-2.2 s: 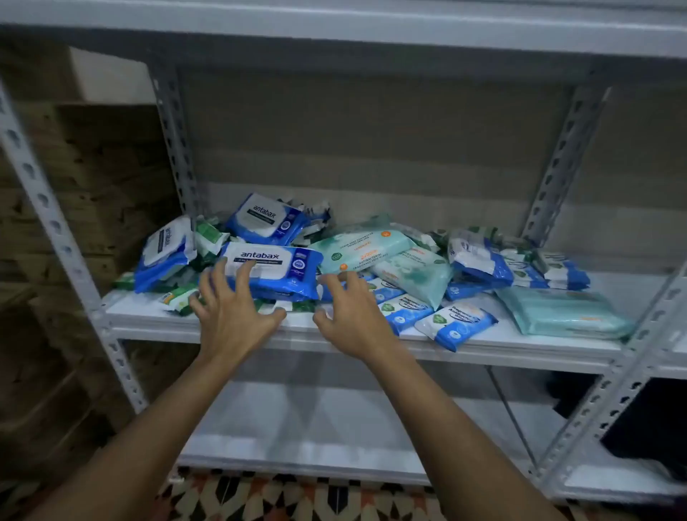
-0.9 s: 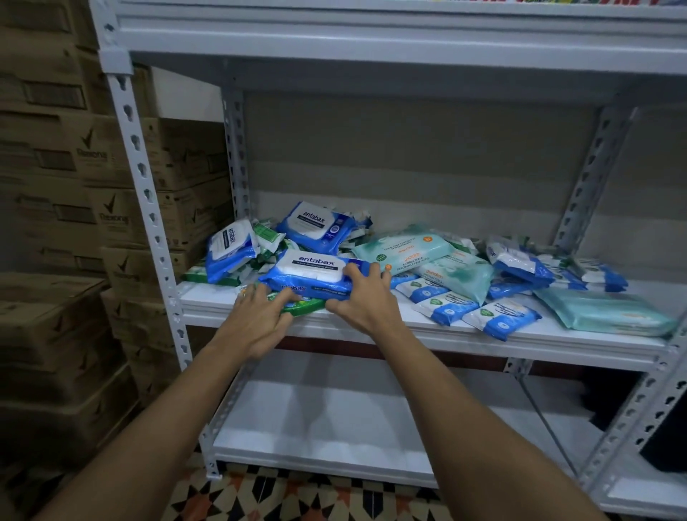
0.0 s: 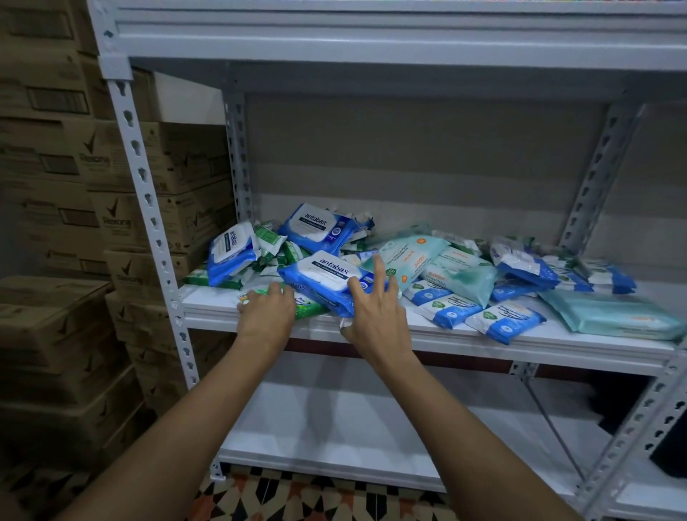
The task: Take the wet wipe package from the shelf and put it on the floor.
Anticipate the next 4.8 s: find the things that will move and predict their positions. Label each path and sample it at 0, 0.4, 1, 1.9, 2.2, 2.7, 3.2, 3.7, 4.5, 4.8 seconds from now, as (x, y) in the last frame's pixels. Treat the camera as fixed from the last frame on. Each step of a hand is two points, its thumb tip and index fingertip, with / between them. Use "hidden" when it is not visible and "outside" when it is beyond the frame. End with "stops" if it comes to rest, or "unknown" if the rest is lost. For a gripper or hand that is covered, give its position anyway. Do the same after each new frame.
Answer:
large blue Antabax wipes pack: (325, 280) (321, 286) (330, 304) outside outside outside stops
bunch of small green wipes packs: (292, 303) (291, 315) (317, 346) outside outside outside stops
left hand: (267, 318)/(280, 287) (266, 315)/(274, 304) (298, 383)/(291, 335) outside outside outside (300, 382)/(301, 364) (276, 297)/(242, 259) (258, 274)/(226, 240) (252, 280)/(228, 249)
right hand: (347, 324)/(354, 288) (356, 320)/(340, 279) (356, 339)/(361, 305) outside outside outside (358, 392)/(353, 368) (316, 304)/(325, 270) (280, 277)/(309, 251) (315, 276)/(311, 264)

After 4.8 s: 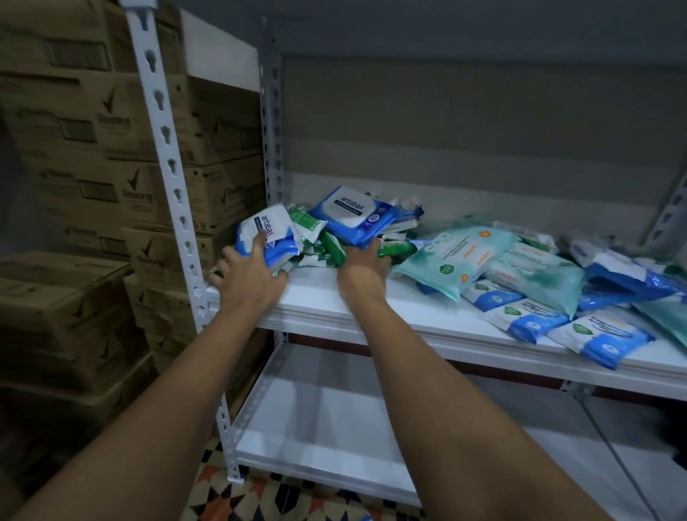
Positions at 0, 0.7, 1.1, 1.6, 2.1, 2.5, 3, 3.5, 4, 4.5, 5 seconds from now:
large blue Antabax wipes pack: (268, 235) (270, 290) (281, 379) outside outside stops
bunch of green and white wipes packs: (363, 249) (364, 283) (397, 371) outside outside outside stops
small green wipes pack: hidden (325, 288) (325, 288) (325, 288) (325, 288) (325, 288) (325, 288) (330, 290) (428, 245) (400, 282) (380, 287)
large teal Guardian wipes pack: (457, 258) (457, 258) (457, 258) (457, 258) (457, 258) (457, 258) (457, 258) (457, 258) (457, 258) (456, 259) (434, 282)
bunch of small blue and white wipes packs: (567, 329) (567, 329) (567, 329) (567, 329) (567, 329) (567, 329) (567, 329) (567, 329) (526, 319) (553, 326) (562, 335)
left hand: (285, 269)/(259, 232) (294, 325)/(272, 282) (305, 413)/(268, 360) outside outside outside (364, 378)/(360, 353) (336, 319)/(347, 286) (443, 249)/(418, 244) (457, 298)/(417, 249) (435, 329)/(384, 270)
right hand: (356, 269)/(350, 254) (356, 312)/(361, 295) (374, 391)/(390, 371) outside outside outside (492, 389)/(501, 363) (496, 350)/(518, 316) (546, 340)/(509, 323) (535, 331)/(497, 300) (505, 338)/(491, 303)

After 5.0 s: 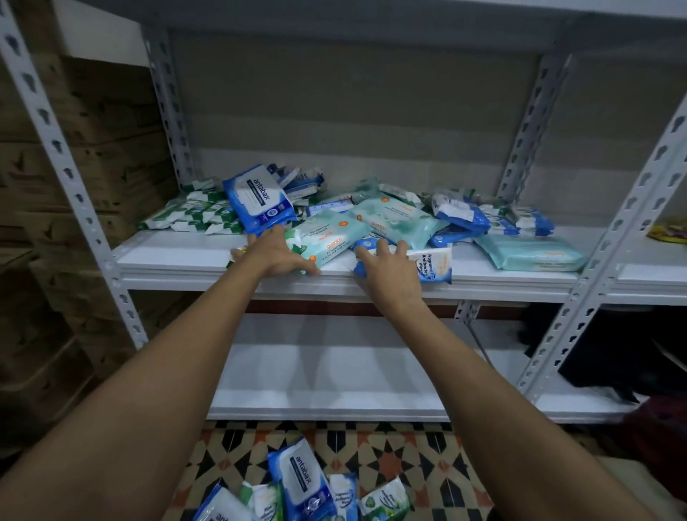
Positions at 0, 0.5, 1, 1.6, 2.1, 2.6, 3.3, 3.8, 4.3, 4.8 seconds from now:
small green wipes pack: (279, 244) (265, 246) (262, 256) (263, 269) (255, 363) (263, 513) outside outside stops
large teal Guardian wipes pack: (325, 236) (301, 245) (295, 250) (292, 258) (281, 320) (298, 511) outside outside stops
bunch of small blue and white wipes packs: (413, 264) (402, 260) (400, 262) (409, 260) (357, 350) (374, 504) outside stops
left hand: (321, 271)/(283, 230) (290, 280)/(248, 244) (290, 286)/(245, 252) (295, 296)/(245, 267) (298, 380)/(246, 367) outside outside (311, 513)/(296, 509) (256, 267)/(251, 257) (242, 242)/(203, 210)
right hand: (374, 272)/(364, 247) (349, 267)/(357, 231) (364, 279)/(363, 256) (372, 277)/(370, 253) (342, 368)/(345, 348) (367, 500)/(379, 511) outside (385, 519)/(374, 518) (331, 264)/(331, 254) (280, 248)/(292, 209)

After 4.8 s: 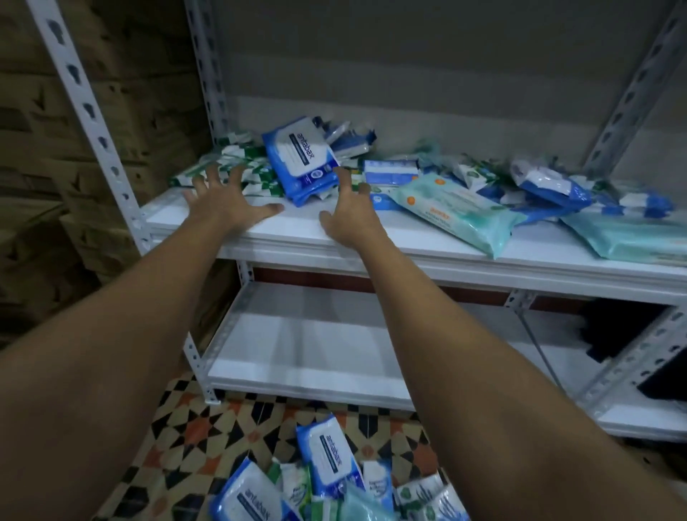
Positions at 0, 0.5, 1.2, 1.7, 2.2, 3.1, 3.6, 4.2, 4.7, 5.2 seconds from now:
large blue Antabax wipes pack: (302, 159) (297, 152) (318, 168) (319, 175) (337, 175) (341, 389) (288, 496) (312, 510) stops
bunch of small green wipes packs: (259, 179) (259, 179) (264, 193) (269, 196) (243, 178) (230, 467) outside outside outside outside
left hand: (283, 205)/(240, 166) (284, 190)/(256, 155) (266, 219)/(262, 196) (275, 215)/(264, 197) (257, 195)/(238, 186) (252, 448)/(225, 444) (238, 514)/outside outside outside (251, 408)/(228, 388)
right hand: (325, 214)/(342, 169) (287, 191)/(317, 145) (329, 188)/(347, 164) (322, 172)/(342, 165) (351, 178)/(360, 174) (372, 387)/(377, 370) (305, 493)/(308, 474) (348, 515)/(348, 487) outside/(353, 508) (352, 404)/(341, 392)

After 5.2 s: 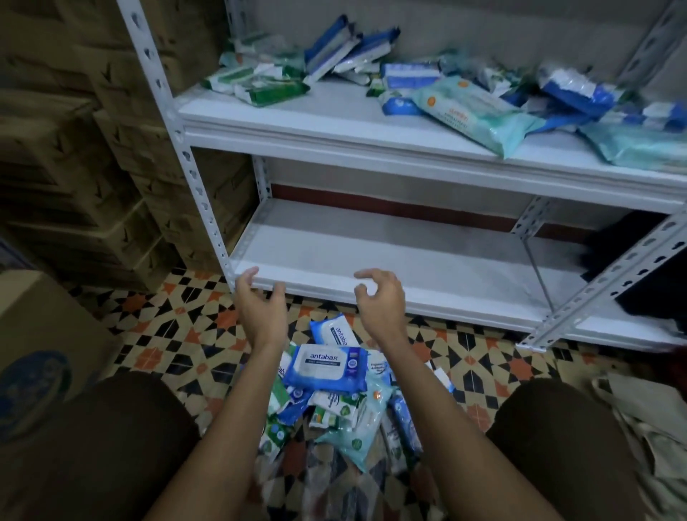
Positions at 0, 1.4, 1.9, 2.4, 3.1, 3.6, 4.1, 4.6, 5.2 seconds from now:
bunch of small green wipes packs: (258, 84) (258, 84) (275, 75) (276, 83) (247, 44) (263, 80) (267, 93) (272, 103) (267, 109)
stack of small blue and white wipes packs: (331, 48) (331, 48) (329, 44) (324, 52) (327, 60) (333, 71) (334, 65) (335, 59) (360, 143)
left hand: (278, 283)/(258, 266) (287, 96)/(265, 73) (288, 95)/(268, 67) (290, 96)/(271, 62) (258, 52)/(231, 34) (275, 73)/(255, 51) (277, 64)/(268, 36) (297, 112)/(267, 77) (285, 132)/(257, 86)
right hand: (362, 285)/(354, 276) (329, 90)/(322, 38) (330, 61)/(319, 47) (334, 50)/(330, 41) (350, 77)/(328, 32) (361, 87)/(341, 43) (359, 85)/(346, 39) (359, 82)/(347, 36) (387, 174)/(376, 125)

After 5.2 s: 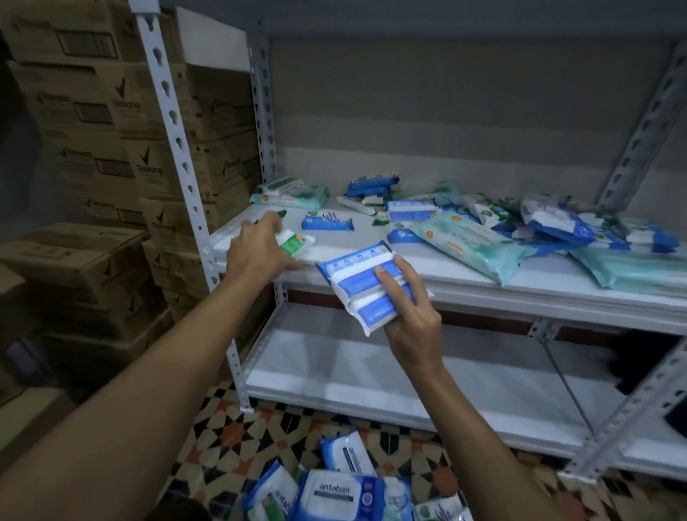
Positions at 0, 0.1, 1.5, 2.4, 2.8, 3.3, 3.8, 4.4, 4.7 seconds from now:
bunch of small green wipes packs: (288, 238) (292, 252) outside (417, 501) (417, 501) (417, 501) hidden hidden hidden
stack of small blue and white wipes packs: (367, 285) (378, 319) outside outside outside hidden hidden hidden hidden
small blue and white wipes pack: (327, 221) (327, 221) (327, 221) (327, 221) (327, 221) (327, 221) (322, 218) (343, 176) (343, 186)
left hand: (302, 268)/(280, 232) (313, 290)/(290, 250) outside (354, 426)/(362, 414) (313, 255)/(315, 248) (303, 230)/(287, 212) (296, 215)/(294, 192) (310, 210)/(301, 190) (319, 215)/(302, 193)
right hand: (394, 306)/(381, 269) (407, 335)/(393, 299) outside (420, 424)/(409, 414) (368, 264)/(368, 255) (338, 242)/(349, 212) (326, 223)/(332, 208) (351, 190)/(356, 172) (345, 207)/(359, 175)

